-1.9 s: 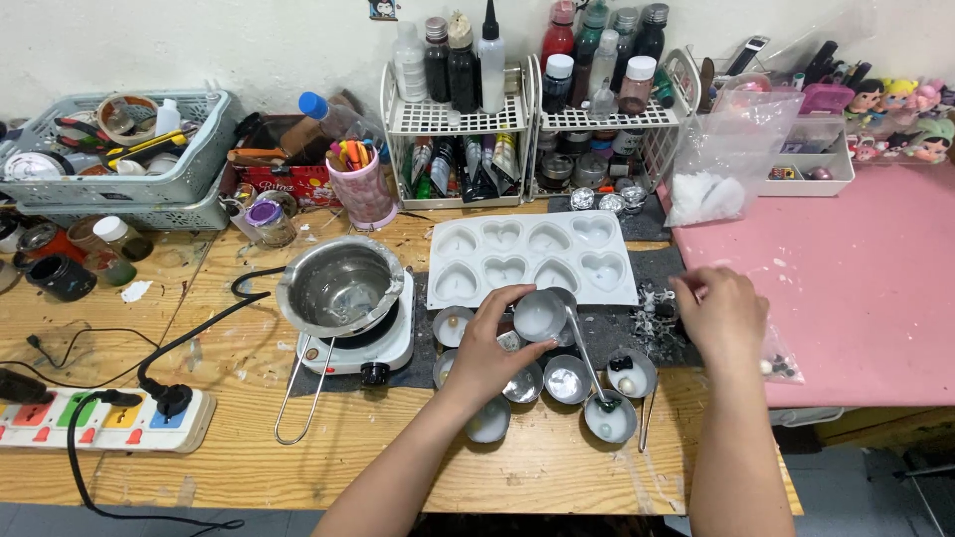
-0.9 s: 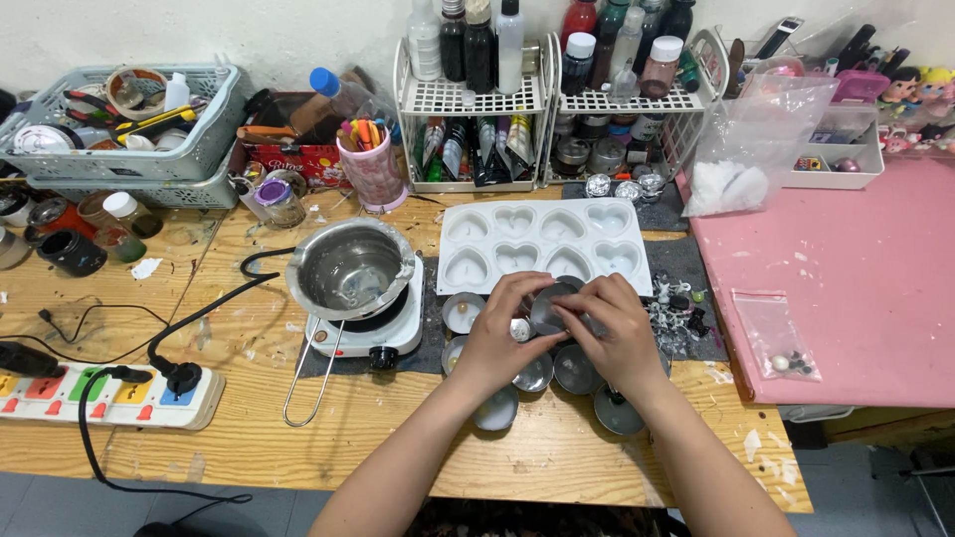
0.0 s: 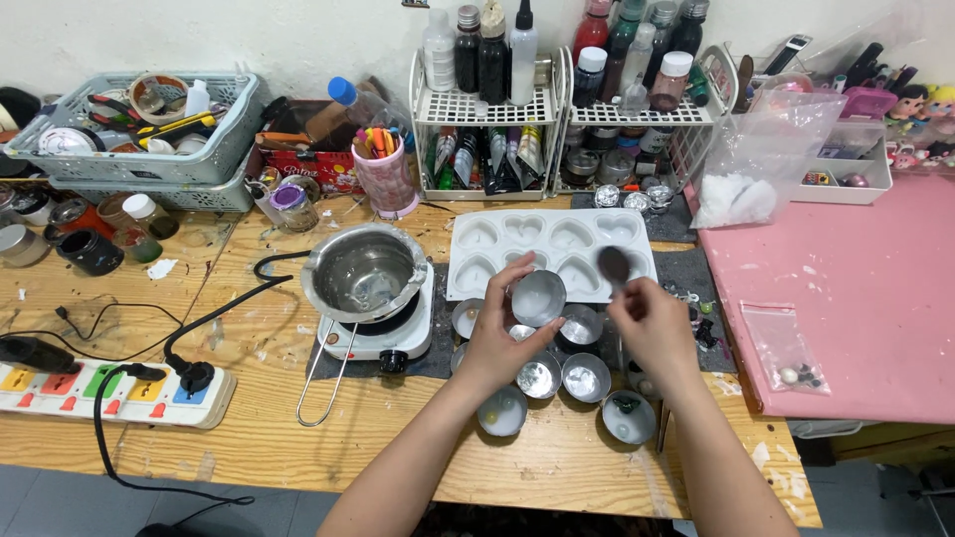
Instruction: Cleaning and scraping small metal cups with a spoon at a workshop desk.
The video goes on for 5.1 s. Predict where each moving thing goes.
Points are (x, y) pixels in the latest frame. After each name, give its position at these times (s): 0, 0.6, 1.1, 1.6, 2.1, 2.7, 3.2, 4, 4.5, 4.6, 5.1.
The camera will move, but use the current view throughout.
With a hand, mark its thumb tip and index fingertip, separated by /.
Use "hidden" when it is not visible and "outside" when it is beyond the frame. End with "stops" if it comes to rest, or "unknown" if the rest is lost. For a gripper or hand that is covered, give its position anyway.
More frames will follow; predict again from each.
small metal cup: (537, 297) (530, 316) (524, 315) (516, 326) (527, 329) (526, 336) (521, 319) (532, 322) (523, 318) (517, 320) (515, 324)
metal spoon: (622, 295) (601, 298) (532, 330) (524, 327) (510, 337) (488, 349) (452, 341) (244, 269) (258, 275) (229, 296) (454, 337)
left hand: (561, 325)/(529, 268) (501, 284)/(532, 282) (495, 289)/(521, 288) (487, 302)/(514, 302) (508, 292)/(534, 310) (516, 299)/(537, 319) (481, 292)/(525, 307) (497, 287)/(524, 300) (494, 285)/(538, 297) (484, 285)/(523, 292) (485, 292)/(523, 300)
right hand: (610, 303)/(618, 304) (606, 302)/(593, 297) (560, 339)/(560, 328) (559, 343)/(553, 326) (562, 353)/(552, 337) (542, 355)/(546, 349) (478, 287)/(510, 317) (360, 255)/(399, 236) (413, 243)/(435, 233) (459, 251)/(477, 241) (563, 331)/(565, 329)

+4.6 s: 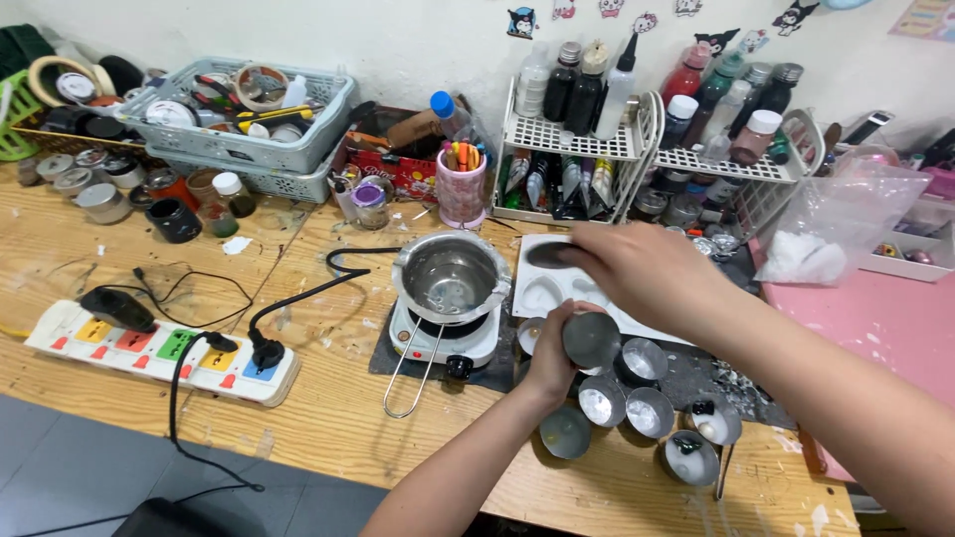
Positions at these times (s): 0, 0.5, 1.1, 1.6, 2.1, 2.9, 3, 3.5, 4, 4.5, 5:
small metal cup: (591, 339) (591, 342) (601, 349) (598, 361) (605, 345) (577, 332) (582, 328) (587, 337) stops
metal spoon: (560, 257) (605, 334) (617, 346) (609, 355) (676, 402) (629, 342) (605, 311) (480, 253) (636, 302) (605, 329) (602, 329)
left hand: (563, 300)/(600, 313) (566, 307)/(601, 321) (580, 328)/(610, 342) (590, 331)/(611, 347) (591, 320)/(612, 341) (546, 303)/(575, 315) (548, 307)/(574, 319) (551, 301)/(581, 311) (556, 302)/(591, 305) (565, 315)/(591, 306) (564, 311)/(593, 317)
right hand: (571, 263)/(585, 256) (642, 356)/(644, 355) (627, 383)/(625, 381) (629, 388)/(624, 380) (608, 365)/(627, 376) (590, 313)/(596, 347) (567, 290)/(577, 312) (468, 265)/(511, 264) (636, 307)/(659, 310) (636, 354)/(638, 349) (628, 356)/(620, 345)

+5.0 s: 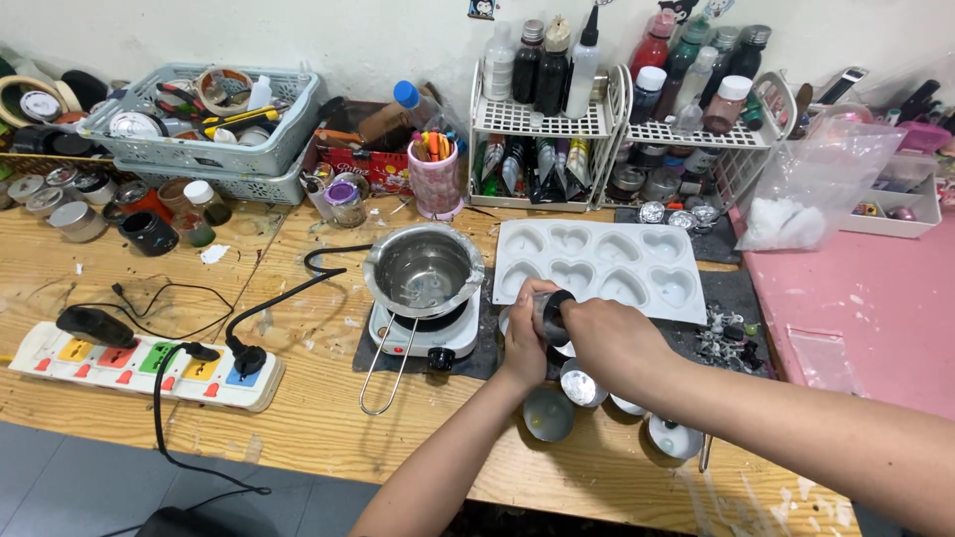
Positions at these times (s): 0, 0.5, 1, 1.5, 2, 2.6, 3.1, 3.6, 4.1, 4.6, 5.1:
small metal cup: (549, 316) (559, 334) (558, 353) (567, 340) (552, 318) (561, 321) (560, 321) (560, 314) (574, 324) (572, 321) (565, 331)
metal spoon: (561, 309) (561, 329) (560, 345) (580, 328) (620, 346) (437, 239) (437, 241) (564, 280) (594, 323) (585, 319) (577, 332)
left hand: (523, 294)/(554, 297) (554, 299)/(572, 326) (571, 329)/(554, 350) (555, 305)/(567, 339) (521, 287)/(554, 303) (530, 285)/(553, 310) (527, 287)/(553, 308) (527, 287)/(572, 288) (542, 288)/(588, 300) (545, 288)/(590, 293) (540, 300)/(577, 310)
right hand: (588, 334)/(580, 323) (584, 348)/(584, 346) (585, 370)/(584, 363) (594, 358)/(591, 355) (564, 327)/(582, 355) (424, 252)/(457, 242) (424, 269)/(461, 236) (572, 290)/(579, 280) (634, 340)/(623, 324) (621, 340)/(620, 334) (603, 352)/(601, 340)

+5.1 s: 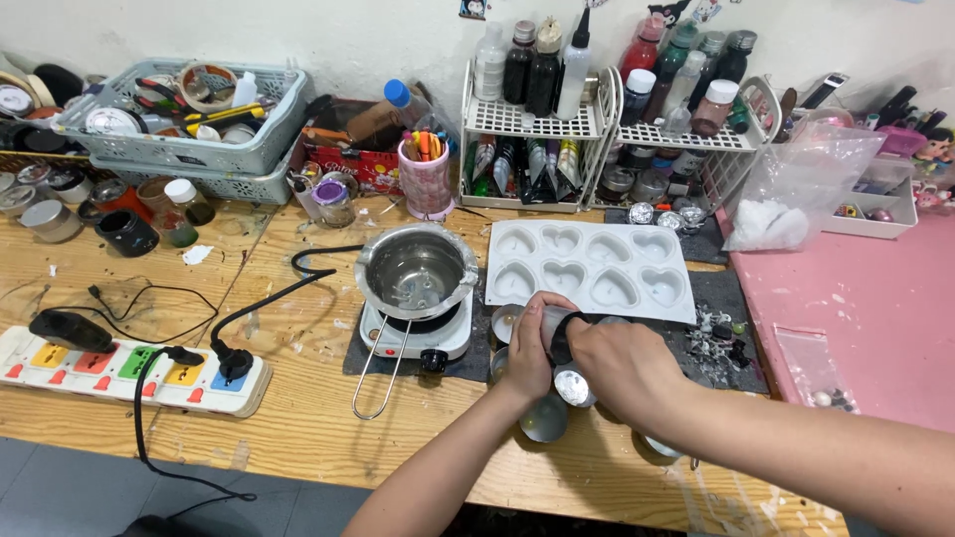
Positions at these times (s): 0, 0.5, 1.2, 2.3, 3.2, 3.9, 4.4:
small metal cup: (558, 333) (564, 352) (564, 363) (564, 337) (544, 325) (547, 317) (557, 315)
metal spoon: (570, 334) (568, 345) (565, 352) (621, 385) (563, 303) (466, 231) (601, 314)
left hand: (532, 302)/(569, 311) (555, 317)/(575, 332) (562, 340)/(577, 362) (545, 305)/(566, 328) (509, 298)/(540, 307) (511, 283)/(560, 293) (523, 292)/(554, 288)
right hand: (596, 353)/(594, 342) (591, 368)/(591, 360) (623, 396)/(598, 375) (568, 353)/(584, 365) (502, 267)/(519, 305) (462, 243)/(475, 232) (613, 327)/(632, 326)

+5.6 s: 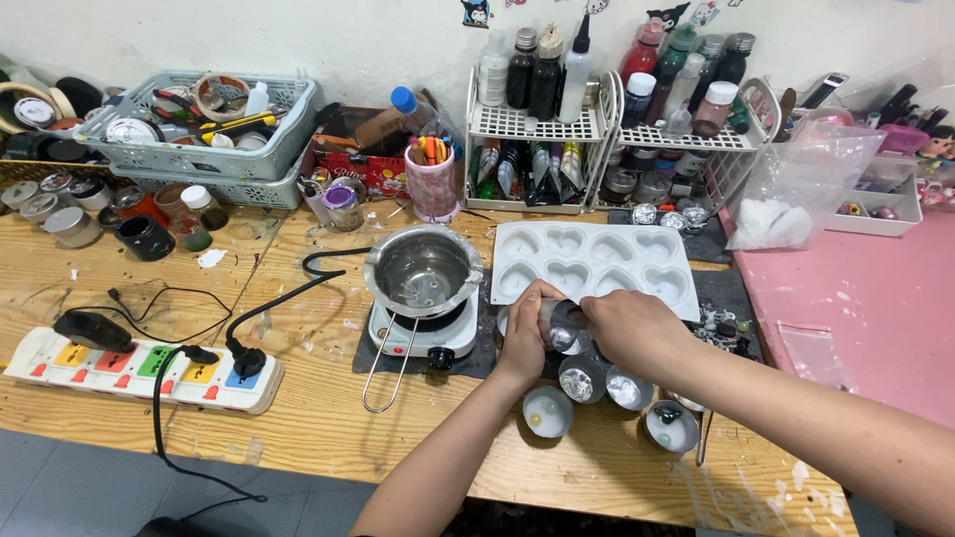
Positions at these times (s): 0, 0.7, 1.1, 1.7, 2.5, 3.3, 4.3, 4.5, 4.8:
metal spoon: (580, 315) (591, 306) (567, 318) (584, 334) (627, 377) (637, 370) (441, 240) (448, 238) (490, 206)
left hand: (533, 293)/(560, 307) (528, 289)/(562, 304) (532, 293)/(564, 305) (545, 294)/(571, 322) (542, 294)/(572, 322) (530, 299)/(568, 304) (528, 300)/(548, 328) (529, 294)/(562, 296) (529, 291)/(577, 301)
right hand: (601, 324)/(598, 319) (615, 316)/(618, 310) (604, 329)/(601, 324) (622, 345)/(625, 344) (572, 347)/(585, 354) (577, 329)/(588, 371) (415, 271)/(482, 254) (420, 271)/(487, 253) (474, 232)/(505, 222)

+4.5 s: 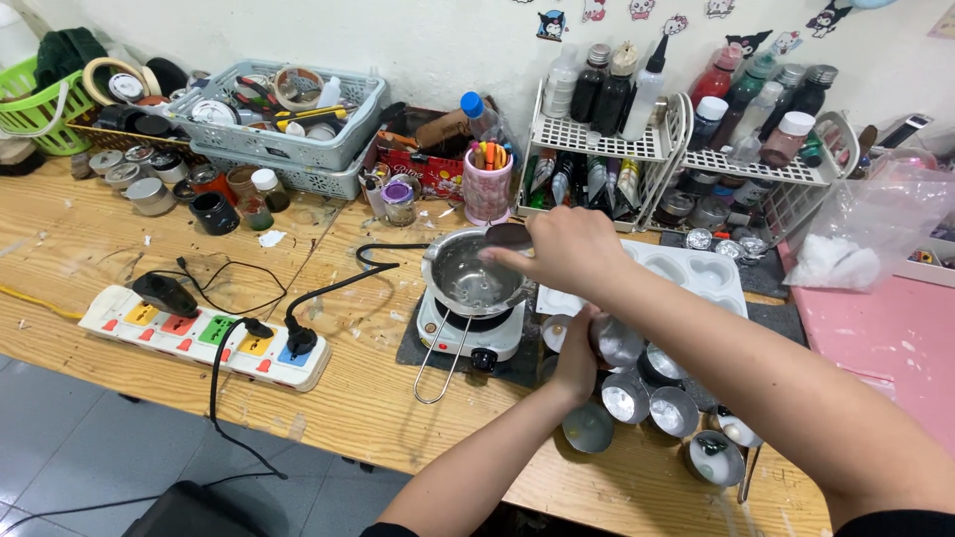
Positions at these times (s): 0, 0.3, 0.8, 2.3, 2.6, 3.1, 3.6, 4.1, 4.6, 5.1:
small metal cup: (616, 339) (618, 336) (620, 335) (617, 334) (617, 340) (619, 351) (620, 357) (622, 340) (621, 342) (622, 360)
metal spoon: (516, 237) (566, 210) (661, 325) (634, 333) (628, 336) (634, 345) (629, 355) (701, 397) (635, 337) (635, 357)
left hand: (583, 302)/(617, 308) (590, 298)/(638, 313) (585, 293)/(634, 311) (589, 310)/(626, 308) (587, 313)/(623, 316) (603, 313)/(635, 335) (611, 320)/(635, 340) (596, 322)/(626, 317) (601, 307)/(631, 337) (610, 324)/(617, 363)
right hand: (486, 267)/(553, 256) (549, 234)/(577, 227) (702, 348)/(691, 330) (670, 373)/(669, 358) (659, 370)/(655, 365) (662, 381)/(656, 373) (665, 386)/(661, 379) (631, 356)/(646, 367) (654, 363)/(656, 359) (661, 380)/(659, 377)

